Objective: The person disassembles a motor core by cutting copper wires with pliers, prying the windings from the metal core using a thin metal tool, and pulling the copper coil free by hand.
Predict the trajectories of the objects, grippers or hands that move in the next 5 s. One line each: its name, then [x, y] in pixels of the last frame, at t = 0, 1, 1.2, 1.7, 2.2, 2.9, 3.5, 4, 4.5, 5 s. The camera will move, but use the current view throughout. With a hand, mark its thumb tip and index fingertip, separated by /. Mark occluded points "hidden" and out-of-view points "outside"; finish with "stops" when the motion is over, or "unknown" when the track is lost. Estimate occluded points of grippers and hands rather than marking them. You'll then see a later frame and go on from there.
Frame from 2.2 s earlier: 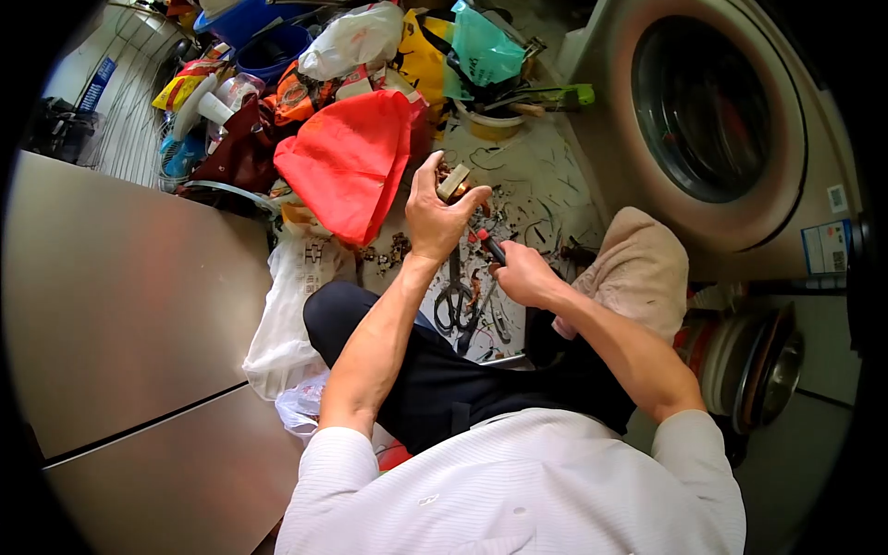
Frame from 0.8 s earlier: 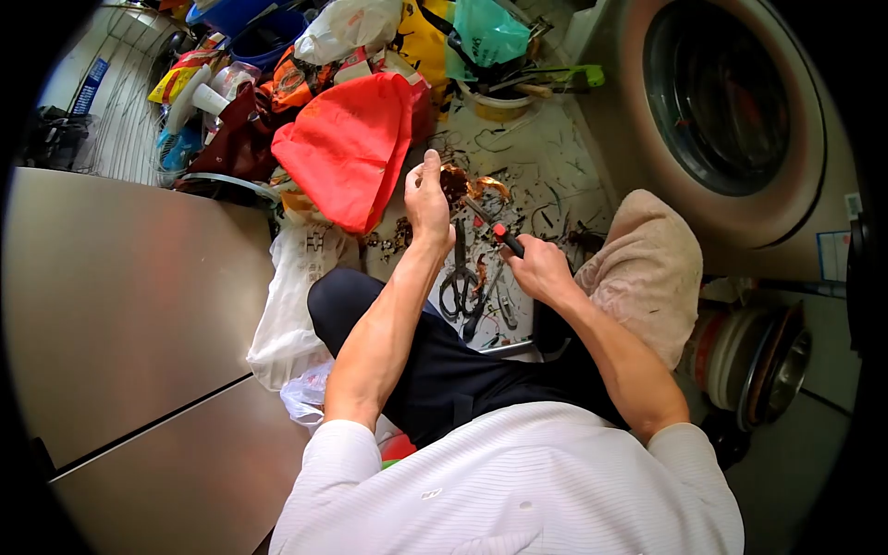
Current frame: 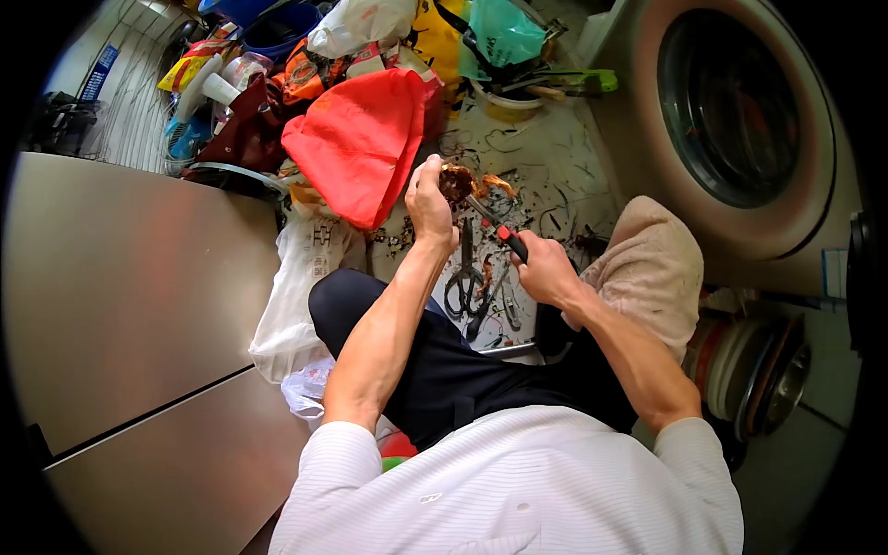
motor core with copper windings: [454, 183] [458, 192] [460, 205] [469, 221] [475, 215] [513, 213] [487, 187] [448, 183] [401, 181] [406, 183]
red and black pliers: [506, 236] [517, 239] [514, 255] [517, 289] [515, 289] [514, 302] [525, 259] [505, 253] [480, 283] [491, 242]
left hand: [429, 156]/[443, 159] [468, 172]/[452, 168] [467, 201]/[456, 180] [470, 230]/[472, 198] [474, 218]/[483, 192] [489, 203]/[527, 180] [477, 177]/[507, 161] [442, 171]/[460, 160] [388, 158]/[392, 151] [395, 162]/[390, 156]
right hand: [515, 255]/[518, 245] [520, 259]/[528, 255] [519, 278]/[524, 277] [513, 323]/[518, 322] [505, 325]/[513, 323] [508, 334]/[513, 334] [535, 293]/[520, 318] [509, 275]/[490, 294] [485, 309]/[471, 303] [499, 265]/[494, 232]

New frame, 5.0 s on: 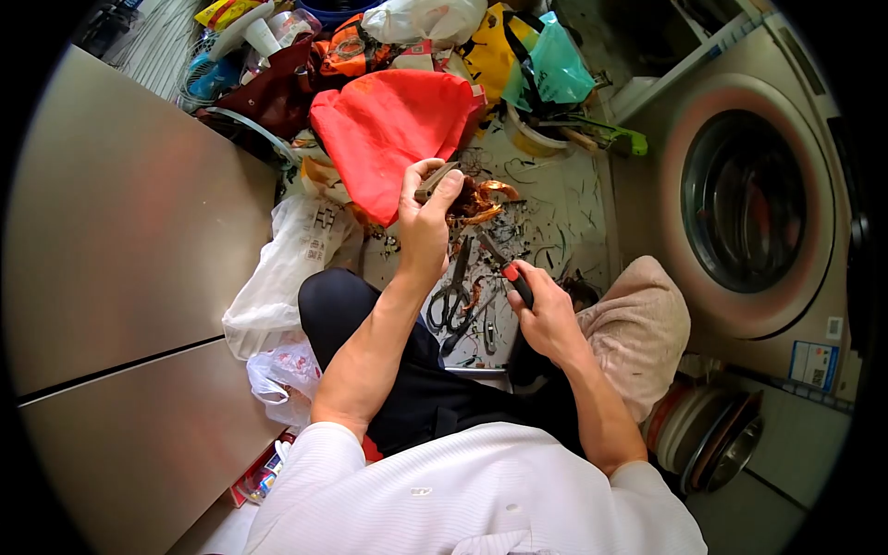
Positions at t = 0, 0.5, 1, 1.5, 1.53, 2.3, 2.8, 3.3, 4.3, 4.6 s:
motor core with copper windings: [455, 196] [465, 201] [473, 203] [500, 233] [500, 233] [476, 226] [478, 223] [501, 234] [473, 201] [471, 209]
red and black pliers: [512, 272] [517, 268] [518, 274] [553, 267] [551, 265] [530, 314] [553, 273] [560, 262] [533, 267] [529, 273]
left hand: [452, 173]/[445, 164] [460, 176]/[454, 168] [483, 187]/[477, 175] [507, 233]/[515, 210] [505, 234]/[514, 211] [466, 198]/[484, 196] [463, 190]/[493, 195] [492, 195]/[522, 205] [481, 193]/[474, 178] [474, 189]/[471, 183]
right hand: [515, 295]/[517, 263] [520, 291]/[524, 259] [514, 300]/[512, 304] [555, 289]/[536, 297] [554, 287]/[535, 295] [536, 353]/[501, 338] [550, 295]/[544, 278] [559, 281]/[568, 238] [537, 299]/[538, 300] [531, 294]/[530, 298]

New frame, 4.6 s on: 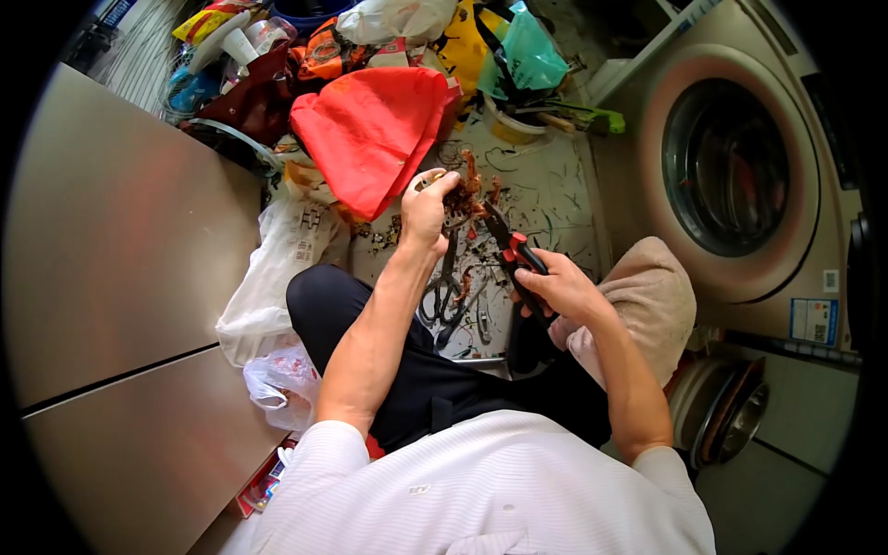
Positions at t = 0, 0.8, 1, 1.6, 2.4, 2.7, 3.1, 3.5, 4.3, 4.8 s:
motor core with copper windings: [452, 194] [453, 183] [457, 184] [450, 181] [451, 161] [450, 160] [449, 164] [463, 168] [472, 166] [475, 162]
red and black pliers: [515, 251] [564, 251] [522, 257] [516, 235] [514, 203] [503, 217] [504, 234] [504, 239] [517, 232] [517, 235]
left hand: [454, 174]/[450, 169] [429, 163]/[463, 165] [429, 160]/[465, 164] [411, 174]/[453, 165] [412, 152]/[442, 150] [406, 150]/[450, 150] [423, 158]/[460, 147] [441, 155]/[471, 148] [432, 146]/[479, 156] [485, 176]/[472, 162]
right hand: [518, 272]/[518, 276] [541, 294]/[501, 284] [518, 295]/[498, 284] [538, 265]/[543, 223] [540, 230]/[549, 196] [524, 242]/[529, 237] [507, 266]/[501, 267] [510, 269]/[492, 261] [517, 264]/[519, 278] [524, 263]/[526, 269]

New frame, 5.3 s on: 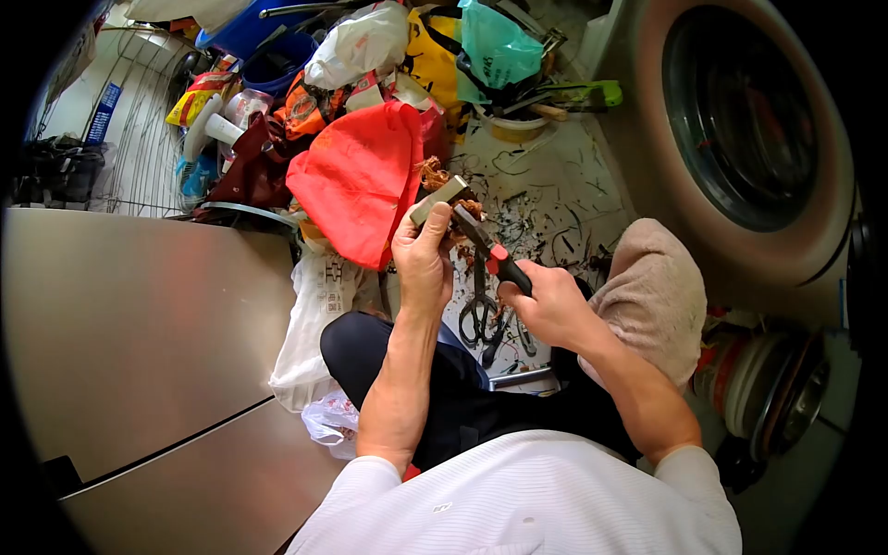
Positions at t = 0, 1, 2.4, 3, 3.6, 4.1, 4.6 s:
motor core with copper windings: [438, 201] [449, 213] [456, 221] [464, 213] [449, 213] [445, 223] [435, 230]
red and black pliers: [499, 261] [499, 281] [510, 286] [505, 291] [506, 296] [508, 324] [558, 271]
left hand: [436, 207]/[448, 191] [432, 214]/[464, 205] [467, 233]/[471, 212] [453, 225]/[473, 204] [440, 221]/[459, 201] [469, 231]/[452, 229] [450, 243]/[435, 239]
right hand: [511, 288]/[514, 281] [512, 311]/[489, 297] [513, 320]/[502, 320] [504, 320]/[501, 336] [510, 324]/[496, 321] [513, 355]/[493, 351] [525, 341]/[497, 303]

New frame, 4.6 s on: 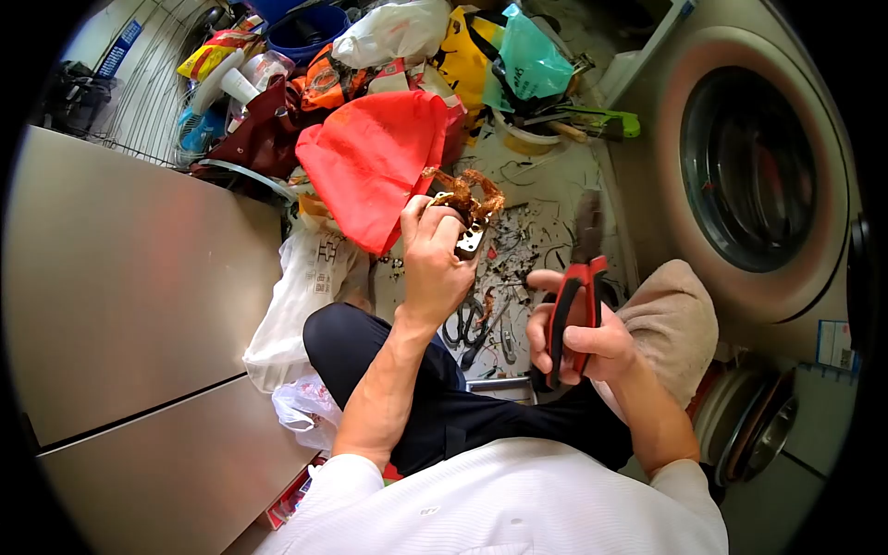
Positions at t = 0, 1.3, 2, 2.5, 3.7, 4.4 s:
motor core with copper windings: [462, 222] [499, 284] [504, 260] [485, 262] [498, 232] [503, 285]
red and black pliers: [583, 277] [558, 291] [546, 280] [526, 310] [516, 303] [533, 342]
left hand: [473, 237]/[462, 230] [491, 311]/[480, 288] [493, 219]/[505, 233] [490, 246]/[497, 246] [498, 225]/[507, 212] [506, 268]/[509, 266]
right hand: [548, 340]/[517, 301] [578, 292]/[571, 276] [566, 290]/[564, 278] [529, 334]/[539, 319] [496, 345]/[506, 336] [535, 370]/[547, 357]

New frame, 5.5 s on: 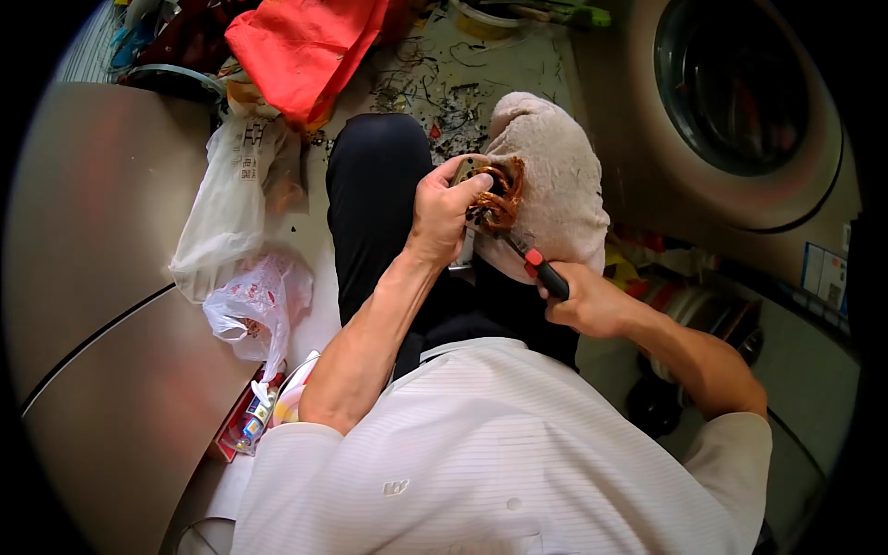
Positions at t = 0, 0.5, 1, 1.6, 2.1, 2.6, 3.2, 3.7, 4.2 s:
motor core with copper windings: [488, 191] [487, 197] [494, 186] [379, 120] [371, 97] [382, 113] [403, 115] [412, 119] [388, 101]
red and black pliers: [536, 262] [532, 276] [379, 349] [488, 206] [453, 160] [451, 150] [450, 156] [454, 155] [444, 162]
clump of copper wire: hidden hidden [307, 335] [459, 150] [435, 106] stops
left hand: [485, 178]/[493, 165] [491, 179]/[506, 166] [479, 160]/[504, 153] [367, 103]/[375, 96] [361, 92]/[369, 79] [368, 100]/[382, 88] [391, 102]/[408, 98] [404, 101]/[411, 90] [366, 83]/[393, 76]
right hand: [552, 314]/[550, 298] [537, 337]/[539, 320] [423, 403]/[424, 385] [486, 243]/[490, 242] [458, 188]/[459, 195] [466, 180]/[452, 176] [473, 193]/[455, 186] [478, 194]/[454, 181] [464, 195]/[442, 183]

